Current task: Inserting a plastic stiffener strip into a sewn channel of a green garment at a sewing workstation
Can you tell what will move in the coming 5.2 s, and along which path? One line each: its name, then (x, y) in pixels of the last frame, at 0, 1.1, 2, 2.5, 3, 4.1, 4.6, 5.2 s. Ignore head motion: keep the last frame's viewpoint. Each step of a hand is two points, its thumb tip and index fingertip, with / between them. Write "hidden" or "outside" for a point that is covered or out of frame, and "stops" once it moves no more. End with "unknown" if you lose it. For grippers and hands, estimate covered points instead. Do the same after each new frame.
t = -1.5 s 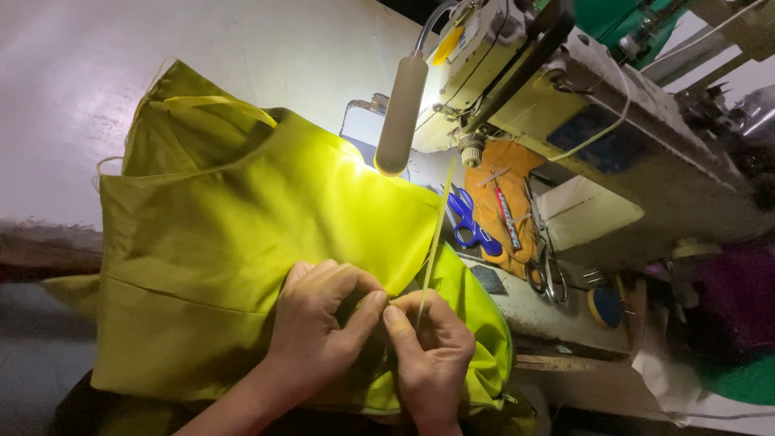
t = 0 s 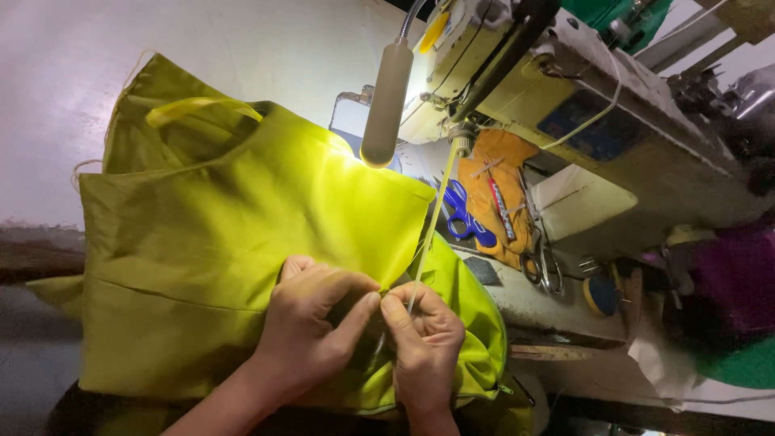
green satin garment: (248, 248) (241, 239) (243, 240) (242, 241) (244, 241) (244, 243) (248, 244) (240, 235)
translucent plastic stiffener strip: (431, 230) (565, 231) (563, 246) (565, 267) (568, 284) (573, 304) (443, 224) (466, 201)
left hand: (377, 294)/(376, 300) (378, 301)/(373, 313) (378, 303)/(375, 311) (376, 300)/(374, 312) (380, 300)/(375, 310) (376, 300)/(381, 294) (385, 306)/(383, 304) (370, 247)/(374, 236)
right hand: (386, 298)/(389, 316) (441, 275)/(448, 277) (436, 282)/(439, 288) (438, 290)/(439, 297) (439, 294)/(431, 306) (439, 309)/(439, 314) (395, 316)/(399, 321) (394, 262)/(390, 272)

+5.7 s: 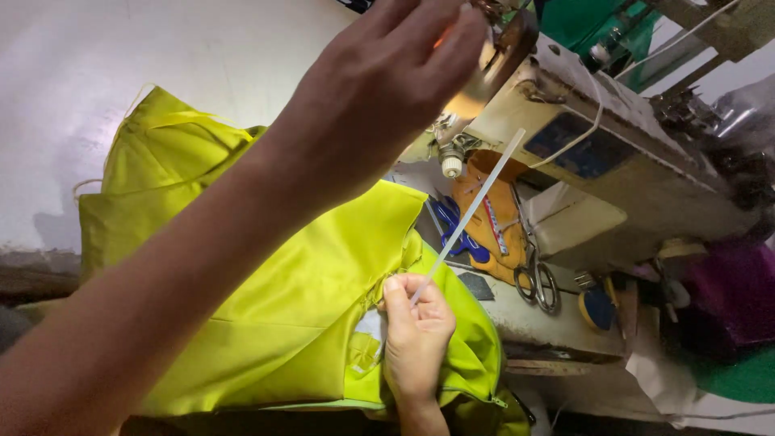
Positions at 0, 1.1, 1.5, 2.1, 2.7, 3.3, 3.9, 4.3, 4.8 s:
green satin garment: (272, 272) (243, 259) stops
translucent plastic stiffener strip: (463, 223) (481, 243) (481, 244) (475, 243) (565, 335) (553, 244) (544, 212) stops
gooseneck sewing lamp: (475, 75) (444, 75) stops
left hand: (420, 62)/(468, 28) (371, 286)/(372, 295) (373, 288)/(378, 290) (375, 298)/(379, 290) (377, 300)/(381, 286) (386, 307)/(379, 294) stops
right hand: (392, 281)/(390, 290) (390, 298)/(391, 302) (389, 299)/(388, 305) (384, 303)/(388, 311) (472, 319)/(448, 306) (430, 286)/(429, 289) (414, 274)/(408, 284) stops

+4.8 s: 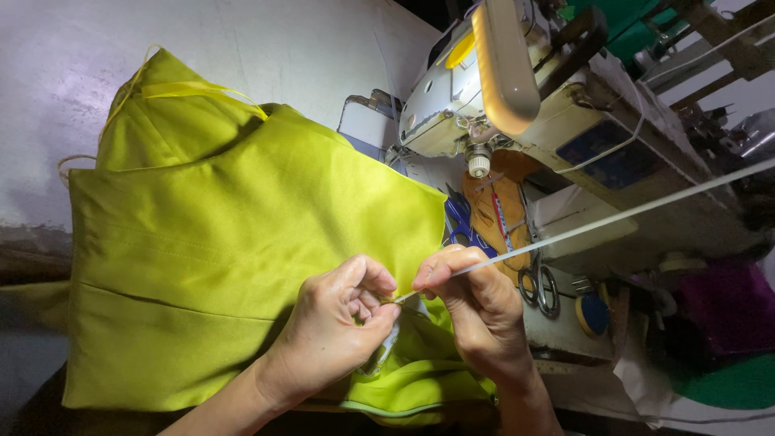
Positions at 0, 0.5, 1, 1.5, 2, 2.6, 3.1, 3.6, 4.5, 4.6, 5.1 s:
translucent plastic stiffener strip: (587, 226) (589, 274) (592, 324) (589, 317) (558, 220) (584, 263) (541, 253) (518, 253) (607, 278) (604, 266) (595, 251)
left hand: (395, 309)/(390, 296) (390, 300)/(389, 295) (387, 296)/(389, 292) (389, 296)/(388, 291) (393, 301)/(389, 297) (389, 294)/(384, 304) (384, 292)/(384, 303) (389, 304)/(388, 305) stops
right hand: (436, 276)/(429, 286) (440, 287)/(435, 297) (445, 307)/(438, 316) (445, 305)/(442, 315) (407, 314)/(442, 324) (402, 303)/(435, 330) (390, 304)/(429, 324) (391, 305)/(424, 321) (464, 300)/(474, 298) (452, 295)/(463, 292) (443, 285)/(450, 288)

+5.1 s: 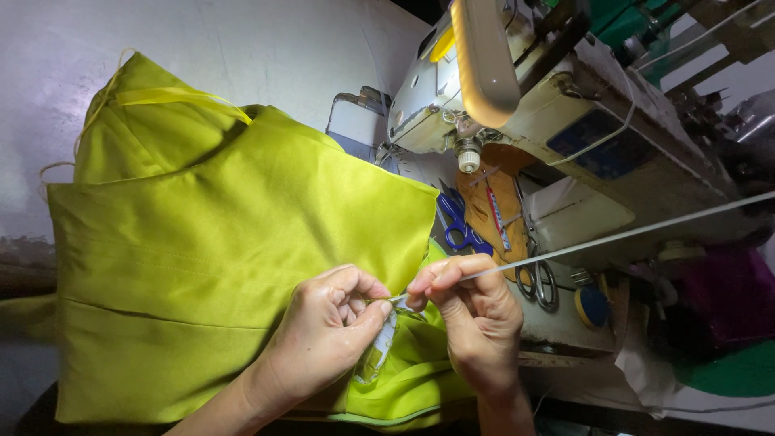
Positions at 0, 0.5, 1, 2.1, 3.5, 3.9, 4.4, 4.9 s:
green satin garment: (235, 256) (235, 256) (237, 259) (242, 289) (262, 267) (263, 269) (254, 267) (251, 269)
translucent plastic stiffener strip: (587, 245) (590, 252) (574, 378) (441, 325) hidden hidden hidden hidden
left hand: (388, 306)/(385, 306) (389, 304)/(385, 304) (398, 306)/(389, 318) (396, 355)/(394, 362) (327, 324)/(337, 328) (358, 324)/(348, 328) (366, 320)/(346, 311) (358, 316)/(355, 320)
right hand: (434, 284)/(441, 287) (430, 288)/(432, 292) (417, 316)/(415, 322) (466, 326)/(470, 326) (431, 305)/(433, 289) (429, 313)/(429, 292) (416, 310)/(435, 302) (408, 310)/(434, 311)

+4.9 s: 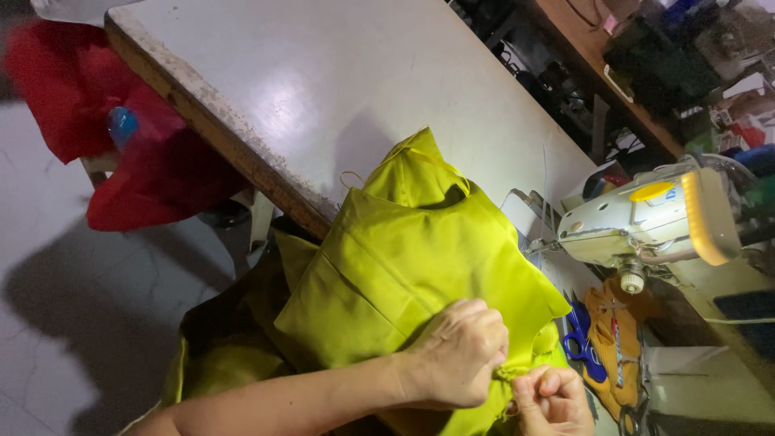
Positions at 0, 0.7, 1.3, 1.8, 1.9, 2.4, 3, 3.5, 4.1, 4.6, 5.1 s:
green satin garment: (412, 282) (407, 256) (414, 296) (415, 289) (415, 289) (420, 294) (430, 329) (430, 391) (394, 398) (423, 400) (417, 397)
small dark gray sandpaper piece: (588, 407) (588, 407) (588, 407) (588, 407) (588, 407) (588, 407) (588, 407) (588, 407) (588, 407) (588, 407) outside
left hand: (490, 357)/(488, 358) (500, 356)/(505, 346) (517, 370)/(514, 359) (518, 365)/(517, 351) (508, 377)/(509, 351) (499, 365)/(503, 362) (448, 238)/(455, 224) (376, 229)/(357, 277) (204, 376)/(229, 354) (325, 318)/(360, 316) (296, 362)/(322, 322)
right hand: (517, 380)/(542, 393) (532, 392)/(556, 415) (528, 383)/(547, 415) (530, 385)/(531, 382) (528, 389)/(535, 389) (506, 380)/(514, 392) (567, 422)/(578, 402) outside outside outside outside/(592, 424)

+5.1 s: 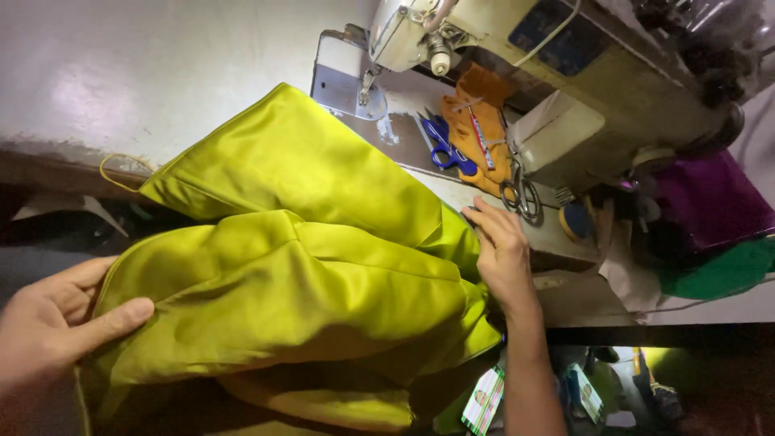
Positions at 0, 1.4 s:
green satin garment: (309, 272) (246, 265)
small dark gray sandpaper piece: (473, 218) (504, 165)
left hand: (148, 312)/(162, 263) (105, 309)/(128, 223)
right hand: (479, 231)/(465, 206) (418, 123)/(423, 112)

